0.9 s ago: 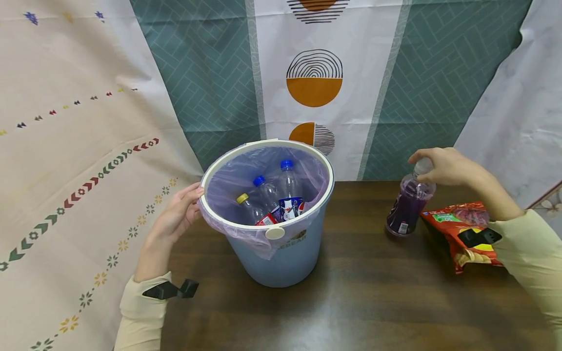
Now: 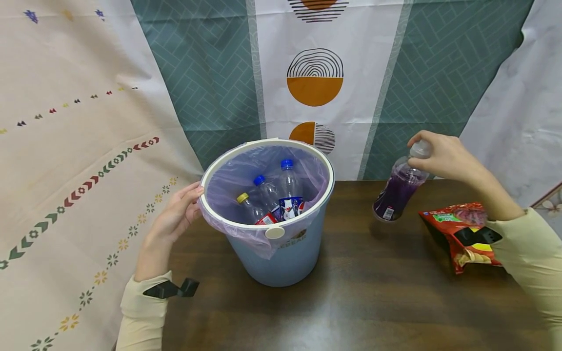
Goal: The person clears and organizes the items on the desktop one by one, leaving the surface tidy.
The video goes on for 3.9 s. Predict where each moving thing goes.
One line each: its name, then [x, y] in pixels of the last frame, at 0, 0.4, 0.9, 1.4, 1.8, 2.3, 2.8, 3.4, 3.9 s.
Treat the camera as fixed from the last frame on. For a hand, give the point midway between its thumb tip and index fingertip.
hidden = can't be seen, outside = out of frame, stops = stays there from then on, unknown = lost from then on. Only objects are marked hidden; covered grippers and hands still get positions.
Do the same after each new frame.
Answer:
purple drink bottle with white cap: [400, 185] [399, 182] [393, 168] [391, 158] [390, 155] [386, 148] [387, 131] [363, 118] [311, 181]
right hand: [408, 153] [406, 151] [404, 136] [404, 123] [404, 118] [404, 110] [408, 99] [398, 92] [331, 147]

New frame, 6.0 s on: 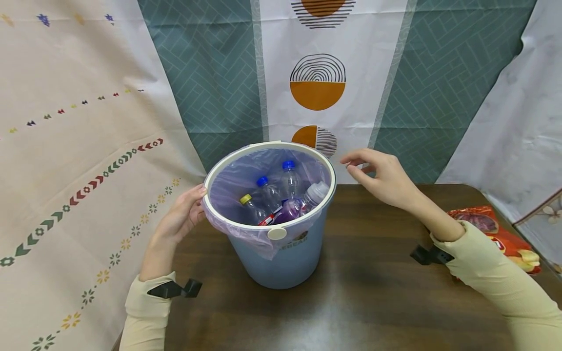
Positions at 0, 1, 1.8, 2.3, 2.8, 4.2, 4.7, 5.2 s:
red Lay's chip bag: [487, 236] [487, 236] [487, 236] [487, 236] [487, 236] [485, 236] [482, 225] [477, 213]
right hand: [343, 166] [380, 188] [391, 201] [395, 208] [414, 210] [456, 242] unknown

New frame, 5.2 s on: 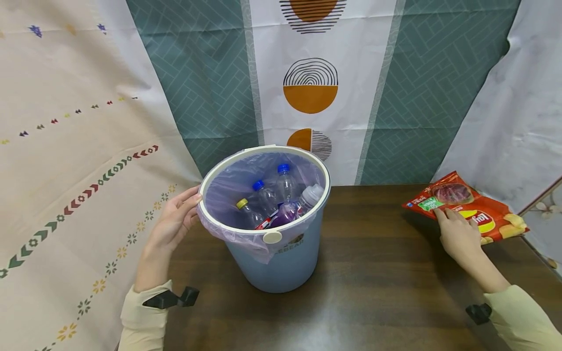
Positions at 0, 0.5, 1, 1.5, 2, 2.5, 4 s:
red Lay's chip bag: [465, 210] [437, 192] [420, 180] [408, 166] [395, 155] [385, 140] [273, 169]
right hand: [435, 222] [418, 210] [406, 202] [398, 190] [390, 182] [381, 170] [295, 188]

